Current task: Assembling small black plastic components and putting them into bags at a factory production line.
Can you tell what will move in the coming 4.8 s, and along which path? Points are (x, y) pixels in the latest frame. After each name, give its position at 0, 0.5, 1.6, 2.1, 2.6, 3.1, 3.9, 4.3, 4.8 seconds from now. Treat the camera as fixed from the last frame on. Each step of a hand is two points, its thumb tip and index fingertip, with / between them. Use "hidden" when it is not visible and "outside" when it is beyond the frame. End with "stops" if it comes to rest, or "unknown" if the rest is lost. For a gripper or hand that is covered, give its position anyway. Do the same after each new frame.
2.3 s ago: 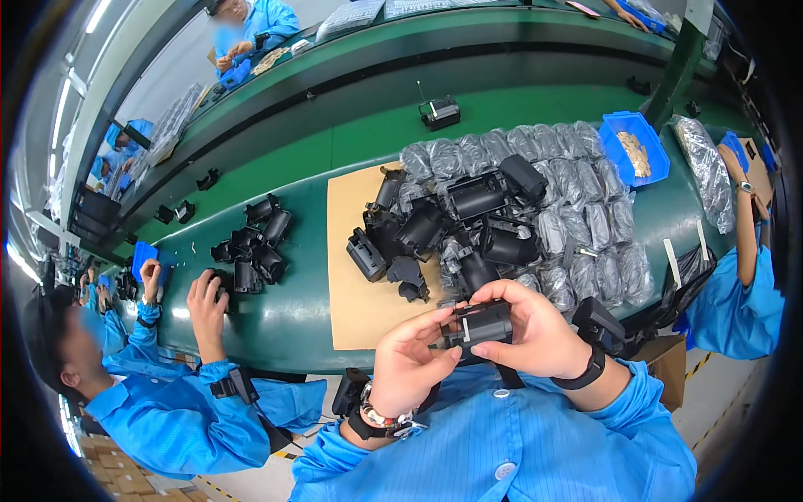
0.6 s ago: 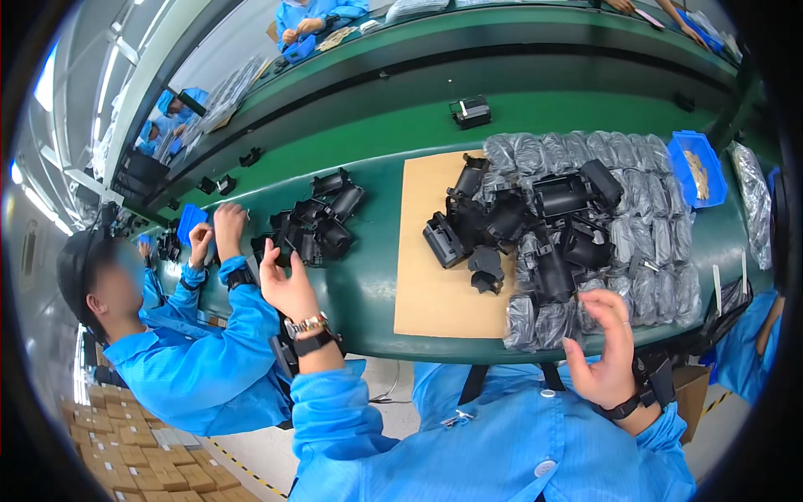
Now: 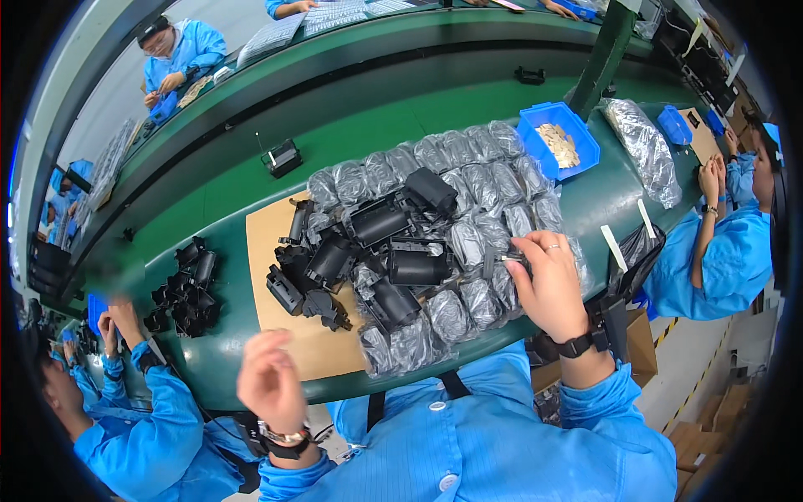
black plastic housing: (417, 264) (417, 264) (417, 264) (417, 264) (417, 264) (422, 260) (370, 317) (368, 322) (367, 327)
black adhesive antenna strip with wire: (491, 260) (494, 260) (500, 320) (457, 326) (460, 321) (517, 284) (387, 354) (377, 352) (377, 353)
left hand: (284, 355)/(287, 354) (455, 365)/(466, 345) (479, 327)/(484, 322) (439, 344)/(449, 334) (435, 347)/(444, 341) (431, 281)/(431, 268) (363, 361)/(337, 307) (366, 365)/(333, 310) (367, 367)/(332, 314)
right hand: (517, 265)/(519, 244) (508, 252)/(513, 249) (512, 324)/(510, 317) (570, 160)/(569, 161) (469, 324)/(460, 326) (503, 305)/(506, 279) (397, 362)/(397, 353) (385, 358)/(386, 359) (387, 362)/(387, 362)

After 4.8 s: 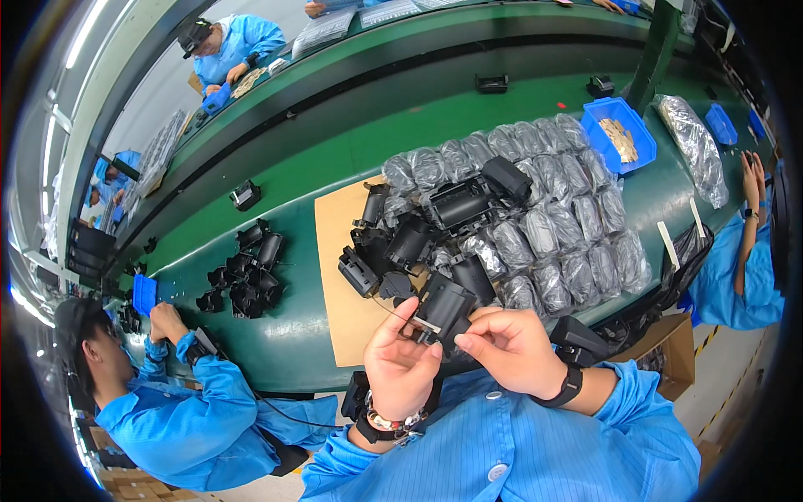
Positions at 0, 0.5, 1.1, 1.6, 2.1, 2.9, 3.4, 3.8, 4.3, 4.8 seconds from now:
black plastic housing: (443, 309) (446, 309) (445, 310) (445, 313) (458, 314) (504, 303) (533, 301) (530, 310) (516, 292) (484, 313)
left hand: (441, 349)/(411, 295) (444, 350)/(414, 294) (444, 352)/(412, 300) (443, 352)/(407, 301) (439, 346)/(414, 285) (501, 340)/(492, 289) (532, 325)/(541, 300) (530, 325)/(525, 317) (487, 321)/(476, 306) (459, 339)/(440, 295)
right hand: (460, 345)/(460, 344) (461, 341)/(462, 341) (460, 340)/(462, 343) (474, 338)/(496, 322) (482, 307)/(484, 281) (523, 328)/(527, 317) (567, 322)/(579, 315) (635, 135)/(633, 129) (517, 312)/(511, 259) (477, 335)/(474, 299)

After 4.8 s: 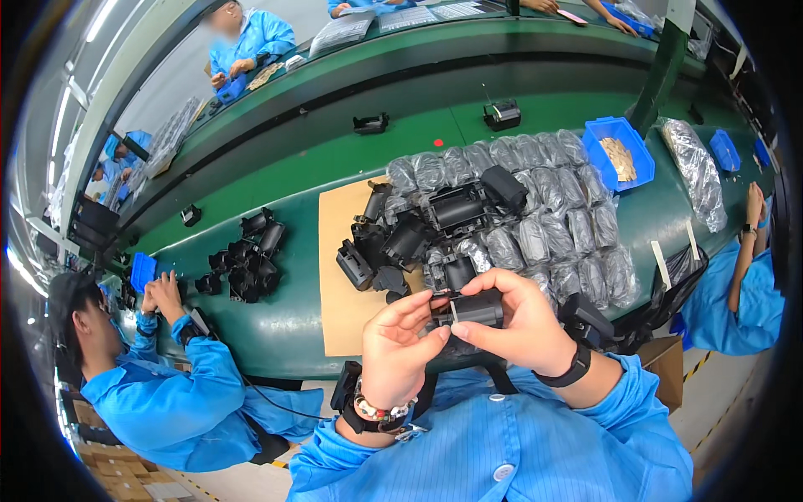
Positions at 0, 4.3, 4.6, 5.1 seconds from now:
clear plastic zip bag: hidden (739, 229) (668, 265) (585, 285)
bundle of wired antenna strips: hidden (744, 234) (678, 253) (609, 275)
right hand: (462, 331)/(462, 297) (739, 234)/(745, 228) (686, 250)/(688, 214) (613, 265)/(618, 229)

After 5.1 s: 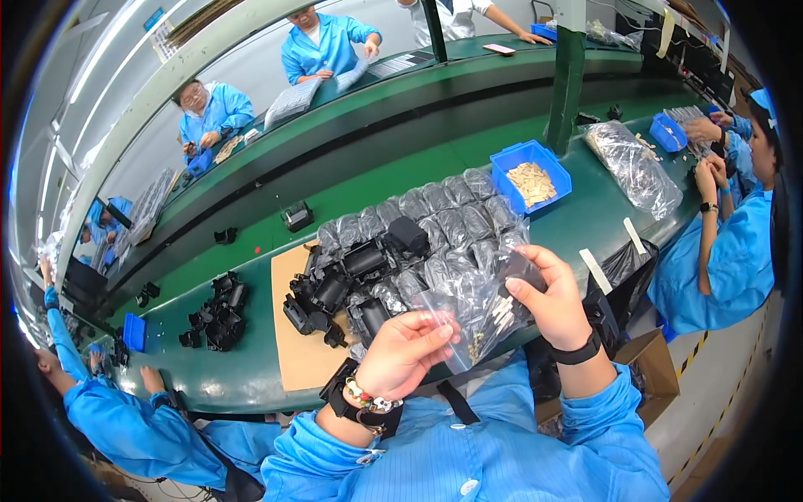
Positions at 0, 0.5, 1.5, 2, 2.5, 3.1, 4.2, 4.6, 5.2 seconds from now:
clear plastic zip bag: (479, 307) (475, 304) (491, 313) (462, 316) (436, 316) (431, 313) (527, 228) (486, 157) (403, 318)
bundle of wired antenna strips: (504, 295) (485, 305) (490, 303) (448, 310) (422, 311) (424, 309) (539, 257) (553, 261) (557, 239)
left hand: (441, 331)/(451, 316) (463, 315)/(462, 320) (443, 288)/(504, 305) (399, 283)/(422, 271) (396, 298)/(390, 262) (415, 302)/(408, 266) (506, 187)/(502, 190) (433, 118)/(434, 122) (318, 326)/(326, 313)
right hand: (508, 285)/(510, 251) (468, 334)/(481, 311) (518, 283)/(516, 276) (523, 327)/(534, 325) (483, 342)/(476, 320) (463, 342)/(461, 308) (562, 285)/(559, 305) (572, 286)/(570, 305) (566, 247)/(560, 256)

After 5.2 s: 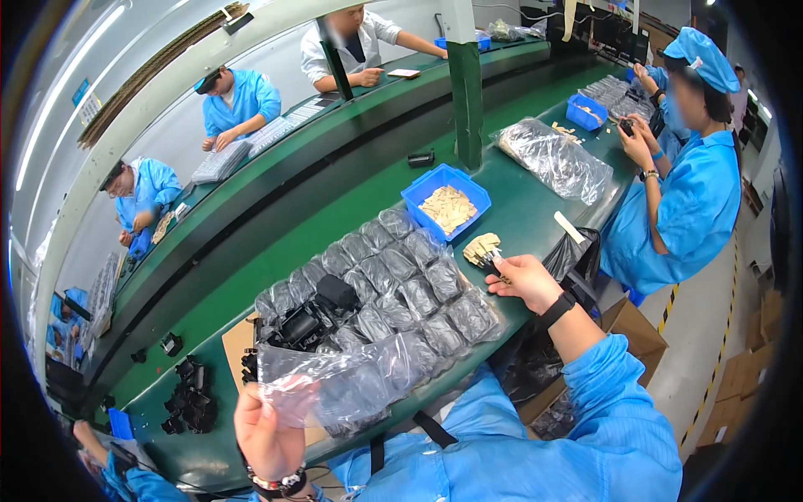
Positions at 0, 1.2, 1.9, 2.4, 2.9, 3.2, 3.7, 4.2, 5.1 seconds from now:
black adhesive antenna strip with wire: hidden hidden hidden hidden (503, 233) (504, 233) (391, 385) (369, 403) (364, 379)
left hand: (266, 404)/(271, 391) (223, 424)/(226, 413) (232, 415)/(235, 407) (264, 434)/(262, 428) (258, 439)/(258, 435) (287, 433)/(286, 428) (371, 419)/(365, 391) (370, 412)/(367, 406) (355, 393)/(354, 400)
right hand: (498, 260)/(494, 271) (589, 286)/(586, 286) (600, 327)/(596, 327) (488, 261)/(501, 258) (500, 246)/(506, 247) (502, 245)/(509, 245) (401, 404)/(394, 399) (374, 412)/(363, 394) (377, 383)/(373, 374)

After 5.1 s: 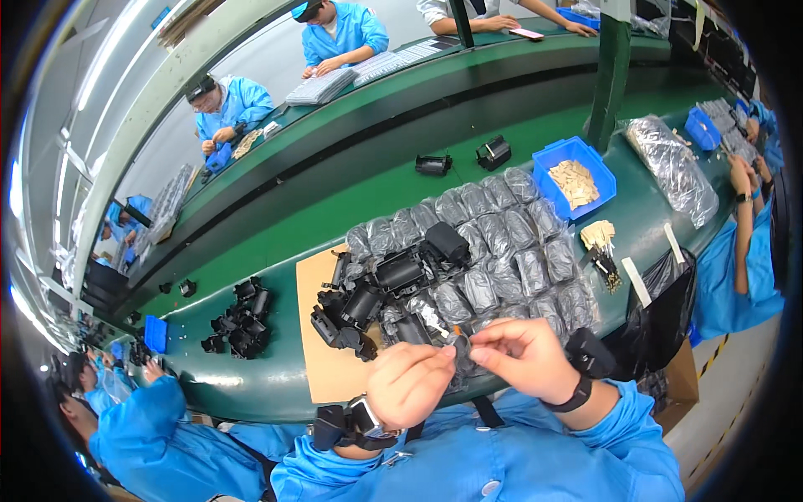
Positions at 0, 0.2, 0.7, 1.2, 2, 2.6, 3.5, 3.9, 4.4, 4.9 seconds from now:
black plastic housing: (399, 272) (399, 272) (405, 287) (411, 304) (412, 328) (412, 332) (414, 334) (412, 334) (412, 333) (444, 348)
black adhesive antenna strip with wire: (460, 348) (462, 345) (499, 319) (473, 322) (423, 354) (421, 358) (422, 357) (420, 356) (420, 356) hidden
left hand: (445, 360)/(447, 370) (451, 356)/(451, 365) (429, 273)/(423, 255) (378, 308)/(363, 293) (404, 371)/(383, 321) (411, 366)/(384, 320) (413, 364)/(389, 321) (412, 365)/(386, 321) (409, 367)/(383, 321) (427, 371)/(422, 325)
right hand: (473, 354)/(470, 344) (471, 353)/(462, 347) (493, 328)/(487, 327) (474, 332)/(470, 322) (428, 360)/(423, 356) (425, 363)/(420, 363) (426, 361)/(420, 363) (423, 360)/(421, 364) (424, 360)/(428, 365) (460, 334)/(460, 317)

